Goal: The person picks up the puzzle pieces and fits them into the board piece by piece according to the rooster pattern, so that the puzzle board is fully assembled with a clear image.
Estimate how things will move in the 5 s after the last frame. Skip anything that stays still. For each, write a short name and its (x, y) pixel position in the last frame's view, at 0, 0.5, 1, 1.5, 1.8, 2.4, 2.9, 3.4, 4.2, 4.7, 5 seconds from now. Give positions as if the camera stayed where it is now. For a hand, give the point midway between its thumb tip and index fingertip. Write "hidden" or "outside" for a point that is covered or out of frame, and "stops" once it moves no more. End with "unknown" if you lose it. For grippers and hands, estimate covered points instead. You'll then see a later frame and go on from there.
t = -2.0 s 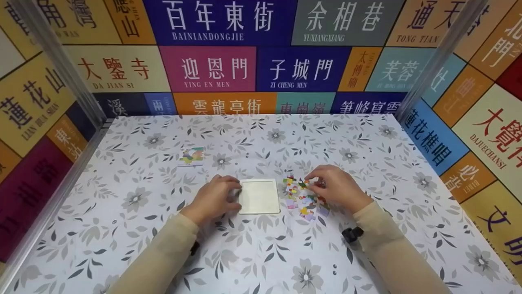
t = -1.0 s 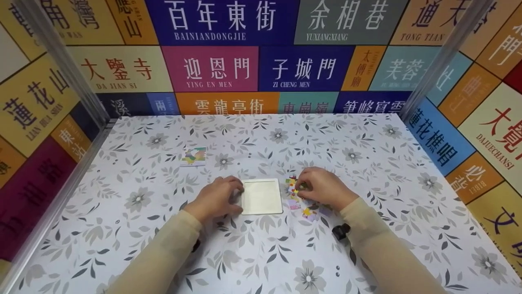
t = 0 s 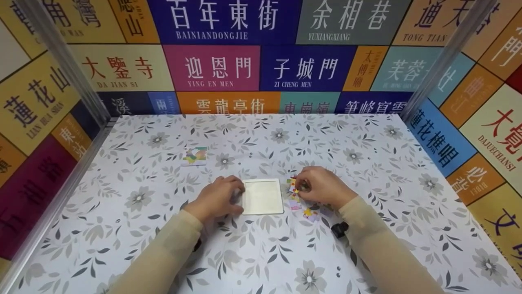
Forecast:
yellow and purple puzzle piece: (294, 190) (290, 189) (284, 188) (270, 191) (262, 191) (253, 190) stops
right hand: (302, 187) (298, 185) (291, 185) (277, 188) (271, 187) (262, 187) (259, 183) (258, 182) (266, 179) (281, 180) (290, 180)

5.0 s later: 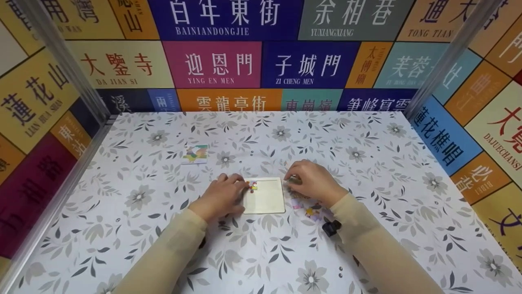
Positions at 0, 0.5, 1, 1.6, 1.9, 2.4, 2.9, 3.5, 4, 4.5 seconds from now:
right hand: (291, 179) (307, 176) (313, 179) (315, 181) (315, 182) (316, 185) (319, 193) (320, 199) (319, 197) (316, 193)

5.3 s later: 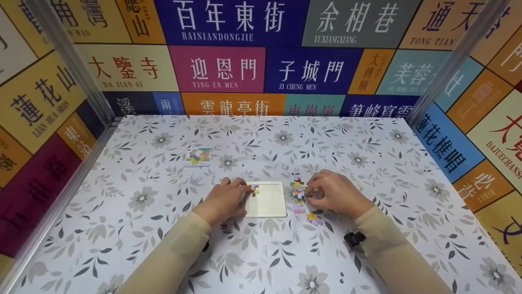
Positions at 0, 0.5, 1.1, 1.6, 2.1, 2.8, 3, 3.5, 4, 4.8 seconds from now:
light blue puzzle piece: (299, 194) (294, 193) (283, 191) (277, 189) (269, 190) (263, 189) stops
right hand: (312, 194) (305, 193) (295, 190) (289, 189) (280, 189) (272, 187) stops

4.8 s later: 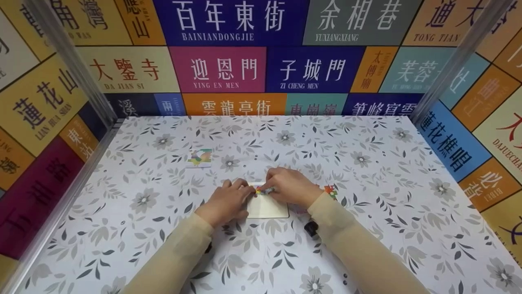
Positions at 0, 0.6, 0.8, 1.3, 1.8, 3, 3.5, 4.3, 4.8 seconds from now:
right hand: (270, 188) (269, 189) (268, 189) (269, 189) (268, 189) (301, 186) (316, 188) (334, 190) (341, 197)

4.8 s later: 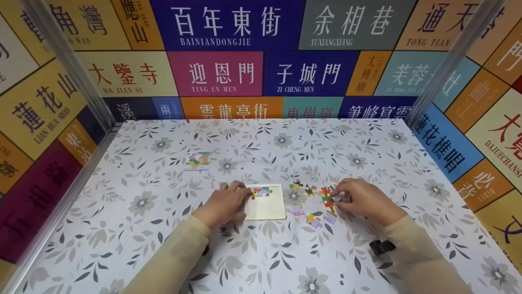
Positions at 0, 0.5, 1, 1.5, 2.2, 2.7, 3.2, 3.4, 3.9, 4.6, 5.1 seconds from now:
right hand: (338, 198) (339, 204) (338, 211) (337, 208) (335, 200) (336, 201) (336, 202) (337, 203) (337, 203) (336, 202) (333, 199)

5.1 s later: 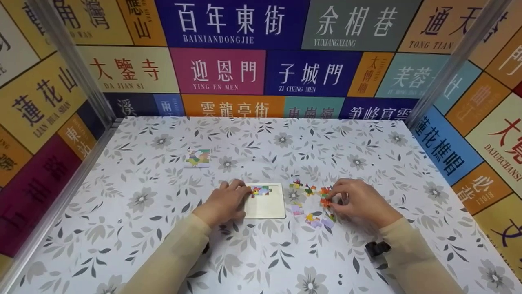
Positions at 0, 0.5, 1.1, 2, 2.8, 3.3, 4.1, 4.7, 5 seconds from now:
orange and green puzzle piece: (325, 200) (318, 197) (307, 195) (293, 193) (282, 192) (276, 191) (274, 191) stops
right hand: (332, 199) (324, 196) (314, 193) (300, 191) (290, 190) (284, 189) (281, 189) stops

